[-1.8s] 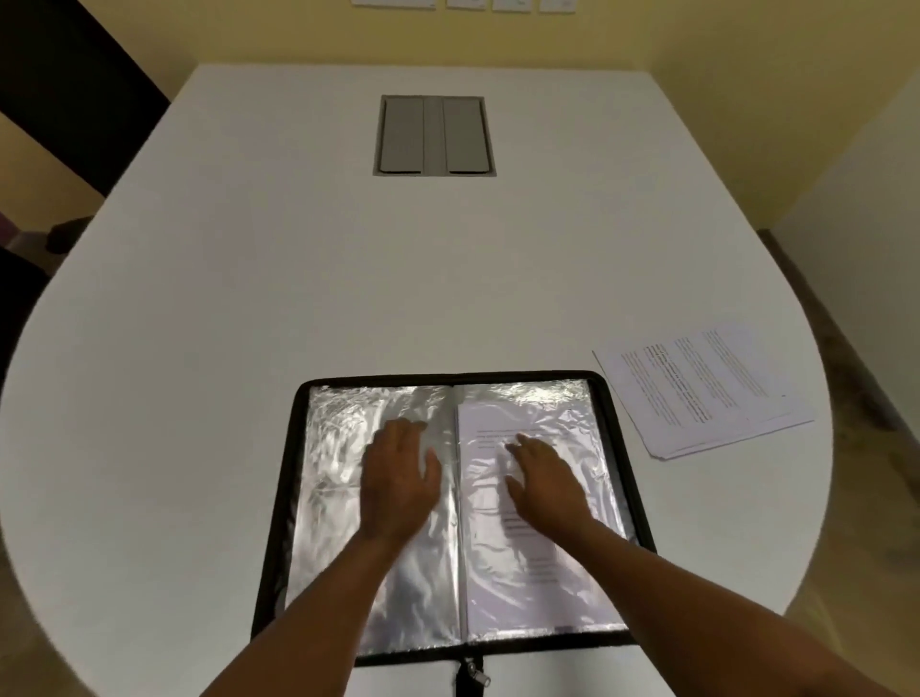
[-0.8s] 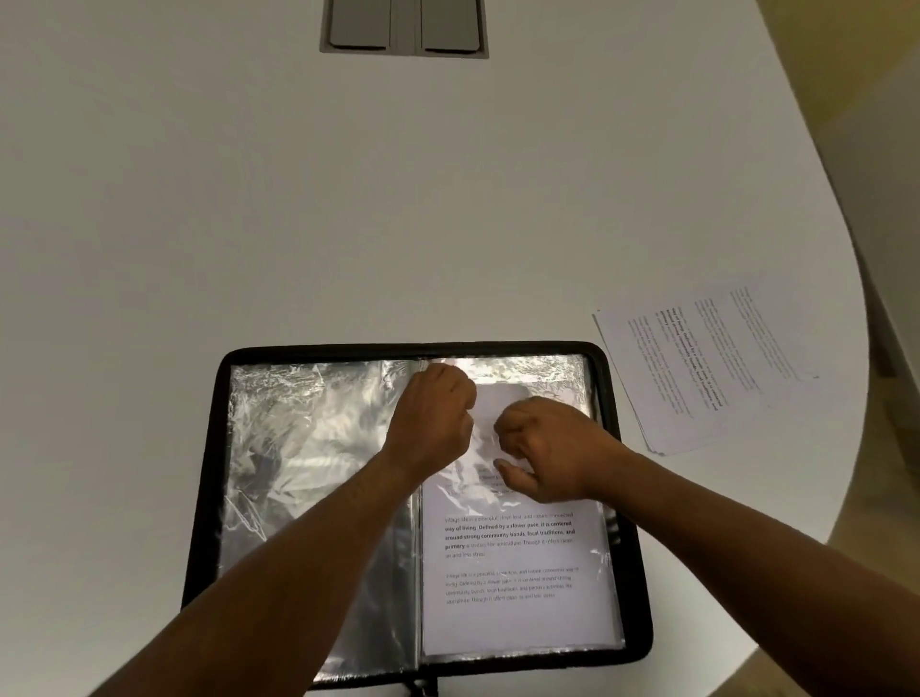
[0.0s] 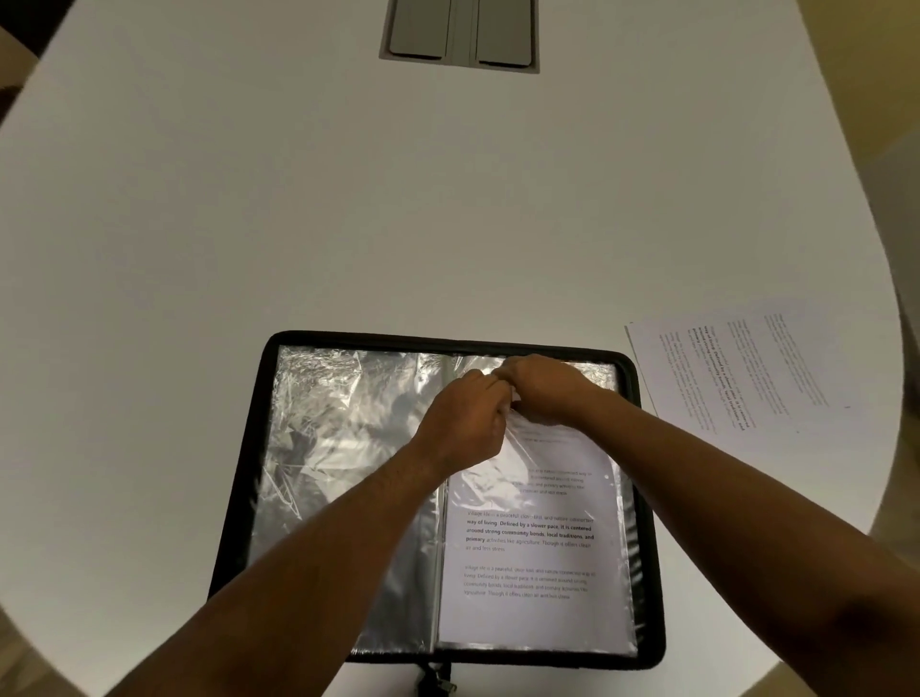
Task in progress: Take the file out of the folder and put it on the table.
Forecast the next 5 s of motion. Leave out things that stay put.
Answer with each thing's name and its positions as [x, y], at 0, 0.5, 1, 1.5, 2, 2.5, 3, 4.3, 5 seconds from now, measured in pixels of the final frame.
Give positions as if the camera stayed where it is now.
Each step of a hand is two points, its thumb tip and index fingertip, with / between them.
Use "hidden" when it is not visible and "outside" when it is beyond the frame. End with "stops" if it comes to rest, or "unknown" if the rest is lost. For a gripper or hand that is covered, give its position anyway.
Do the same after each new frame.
printed paper sheet: [536, 512] [536, 512] [536, 512] [534, 513] [536, 512] [535, 461] [559, 278] [735, 385] [744, 384]
clear plastic sleeve: [539, 503] [540, 505] [539, 504] [539, 506] [540, 508] [543, 508] [545, 503] [568, 502] [533, 492]
left hand: [494, 407]/[501, 411] [485, 424]/[492, 423] [511, 429]/[517, 423] [513, 429]/[523, 421] [517, 425]/[526, 419] [534, 420]/[553, 386] [552, 417]/[576, 381] [614, 398]/[598, 405] [542, 355]/[543, 352]
right hand: [508, 400]/[496, 388] [529, 415]/[532, 385] [551, 393]/[547, 385] [551, 414]/[544, 380] [562, 379]/[554, 371] [569, 329]/[563, 324] [656, 167]/[651, 195] [878, 379]/[867, 384] [604, 473]/[577, 478]

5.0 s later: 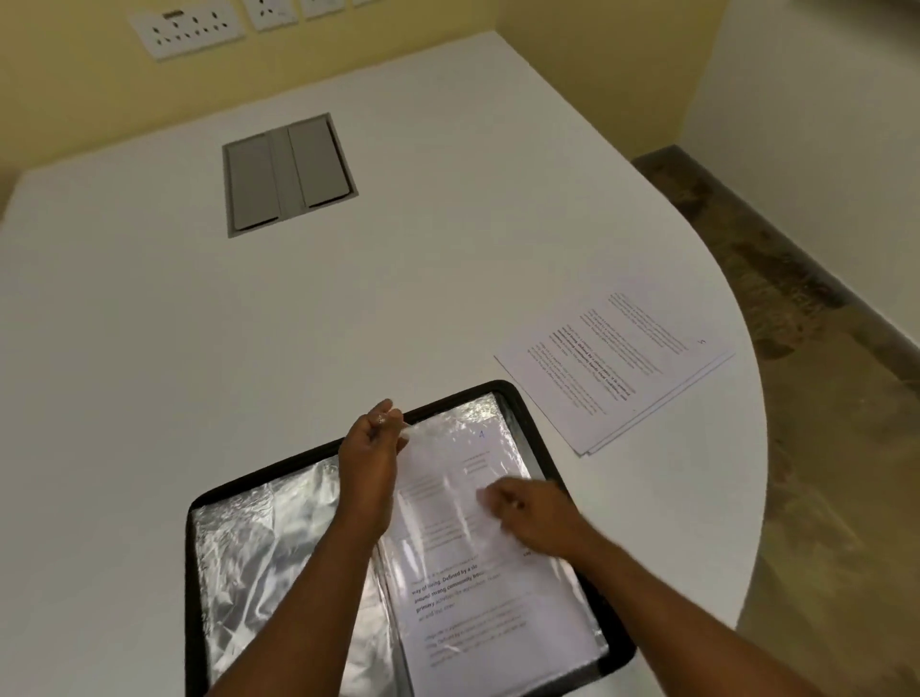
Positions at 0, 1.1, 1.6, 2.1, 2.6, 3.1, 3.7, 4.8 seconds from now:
clear plastic sleeve: [453, 539] [311, 617] [300, 613] stops
clear plastic sleeve: hidden [468, 561] [468, 561] [468, 561] [468, 561] [470, 558] [472, 557] [473, 541]
left hand: [394, 417]/[399, 414] [250, 562]/[246, 542] [374, 635]/[383, 625] [372, 627]/[374, 602] [378, 612]/[377, 596] [376, 608]/[377, 594] [372, 563]/[367, 548] [387, 478]/[393, 470]
right hand: [479, 494]/[480, 508] outside/[267, 674] [493, 619]/[533, 563] [501, 618]/[539, 559] [506, 604]/[537, 537] [505, 571]/[542, 529] [511, 537]/[514, 542] [430, 425]/[418, 411]

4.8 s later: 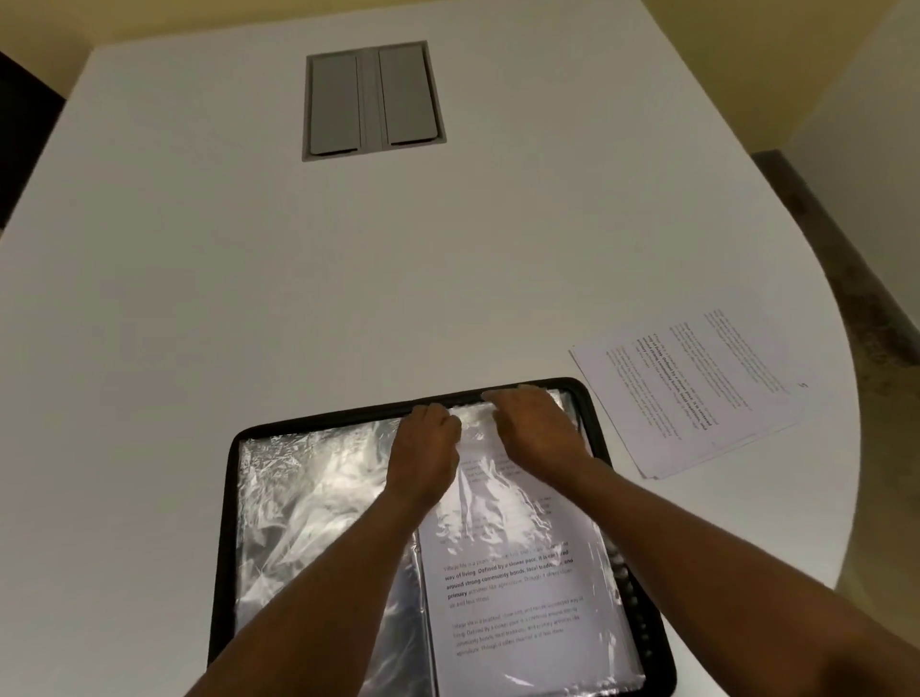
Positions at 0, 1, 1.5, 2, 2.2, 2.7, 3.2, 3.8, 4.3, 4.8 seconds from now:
printed paper sheet: [520, 553] [520, 553] [523, 555] [521, 557] [519, 554] [518, 544] [469, 347] [590, 236] [702, 359] [694, 377]
clear plastic sleeve: [523, 543] [523, 546] [523, 546] [522, 548] [520, 547] [521, 546] [519, 548] [524, 543] [535, 543] [547, 546]
left hand: [440, 456]/[449, 450] [449, 477]/[447, 471] [455, 471]/[453, 463] [462, 474]/[461, 451] [456, 474]/[461, 457] [462, 473]/[463, 456] [496, 464]/[498, 448] [501, 465]/[502, 459] [543, 454]/[531, 443] [570, 427]/[562, 438]
right hand: [499, 413]/[486, 395] [495, 423]/[493, 421] [503, 421]/[500, 422] [508, 421]/[501, 418] [504, 417]/[501, 420] [499, 421]/[497, 414] [474, 232]/[485, 220] [715, 219]/[710, 222] [814, 336]/[816, 339] [738, 346]/[737, 359]

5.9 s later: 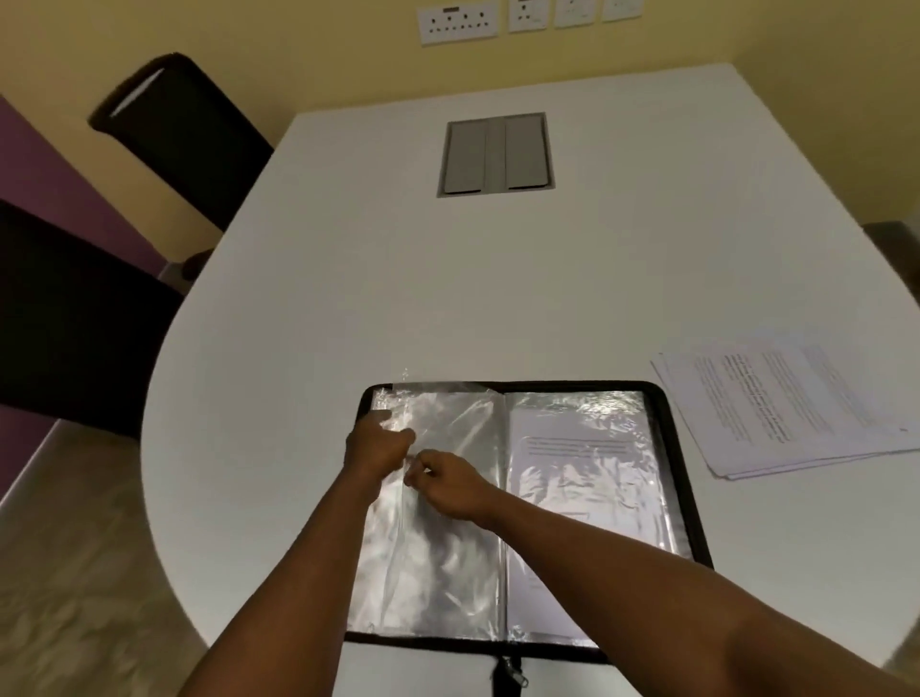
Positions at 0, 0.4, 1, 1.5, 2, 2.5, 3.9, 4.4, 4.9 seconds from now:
printed paper sheet: [586, 510] [586, 510] [586, 510] [586, 510] [586, 510] [590, 512] [585, 490] [593, 268] [726, 327]
left hand: [412, 434]/[394, 411] [390, 450]/[365, 423] [550, 429]/[547, 394] [545, 416]/[547, 412] [535, 431]/[539, 429] [540, 422]/[546, 422] [548, 425]/[548, 415] [560, 414]/[563, 408] [599, 427]/[604, 419]
right hand: [411, 473]/[407, 483] [456, 486]/[458, 476] [608, 435]/[613, 403] [595, 433]/[590, 429] [594, 423]/[588, 414] [597, 405]/[591, 406] [587, 390]/[587, 384] [643, 202]/[642, 203] [825, 296]/[835, 308]

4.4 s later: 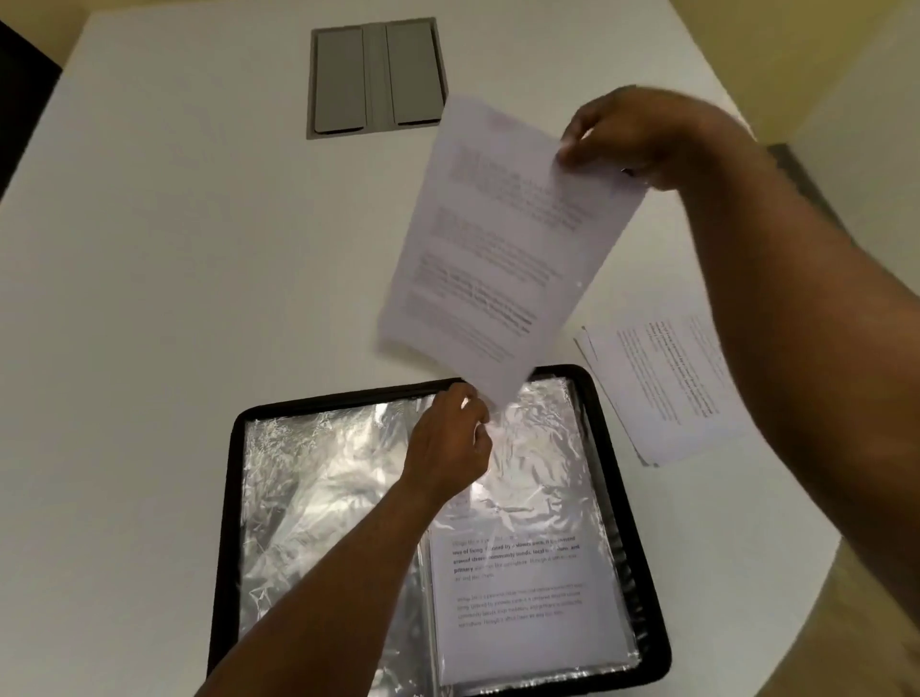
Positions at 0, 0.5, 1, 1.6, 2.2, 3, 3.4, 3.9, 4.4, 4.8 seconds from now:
printed paper sheet: [503, 251] [654, 299] [691, 375] stops
clear plastic sleeve: [528, 529] [526, 530] [528, 524] [458, 549] [326, 572] [332, 542] stops
left hand: [480, 429]/[482, 420] [525, 434]/[530, 426] [541, 427]/[553, 409] [440, 397]/[454, 387] [214, 449]/[186, 423] [456, 480]/[446, 432] [466, 448]/[460, 403] [458, 439]/[464, 435] [464, 448]/[470, 444] [472, 439]/[478, 433]
right hand: [560, 159]/[559, 161] [760, 264]/[767, 276] [792, 350]/[810, 353] [527, 535]/[511, 511] [325, 631]/[349, 565] [548, 472]/[560, 427] [550, 441]/[548, 410] [504, 459]/[509, 435] [514, 407]/[512, 396] [512, 400]/[507, 388]

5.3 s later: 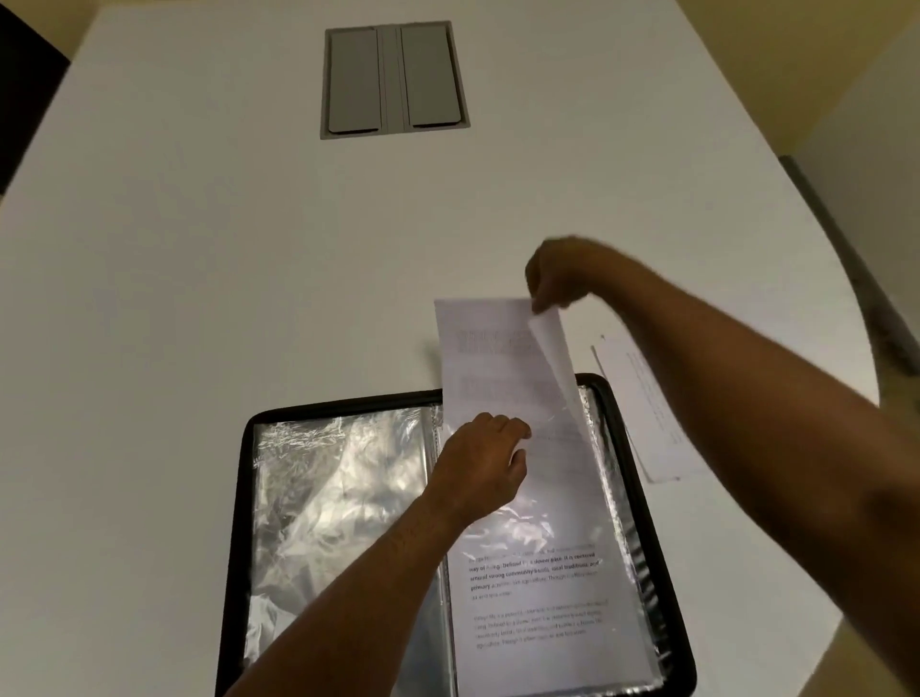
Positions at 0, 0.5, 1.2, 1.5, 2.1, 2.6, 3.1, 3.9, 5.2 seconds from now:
printed paper sheet: [513, 424] [654, 222] [714, 384] [726, 385] stops
clear plastic sleeve: [543, 543] [541, 540] [538, 535] [546, 535] [446, 548] [348, 584] [351, 565] stops
left hand: [523, 451]/[526, 431] [544, 441]/[548, 428] [577, 437]/[581, 425] [589, 431]/[599, 428] [443, 373]/[415, 360] [307, 503]/[302, 538] [372, 555]/[354, 540] [329, 486]/[290, 464] [474, 448]/[483, 444]
right hand: [536, 307]/[542, 306] [784, 191]/[799, 198] [849, 363]/[849, 383] [798, 380]/[780, 402] [482, 570]/[489, 580] [240, 663]/[246, 623] [419, 585]/[424, 538] [495, 441]/[504, 397] [533, 436]/[524, 415]

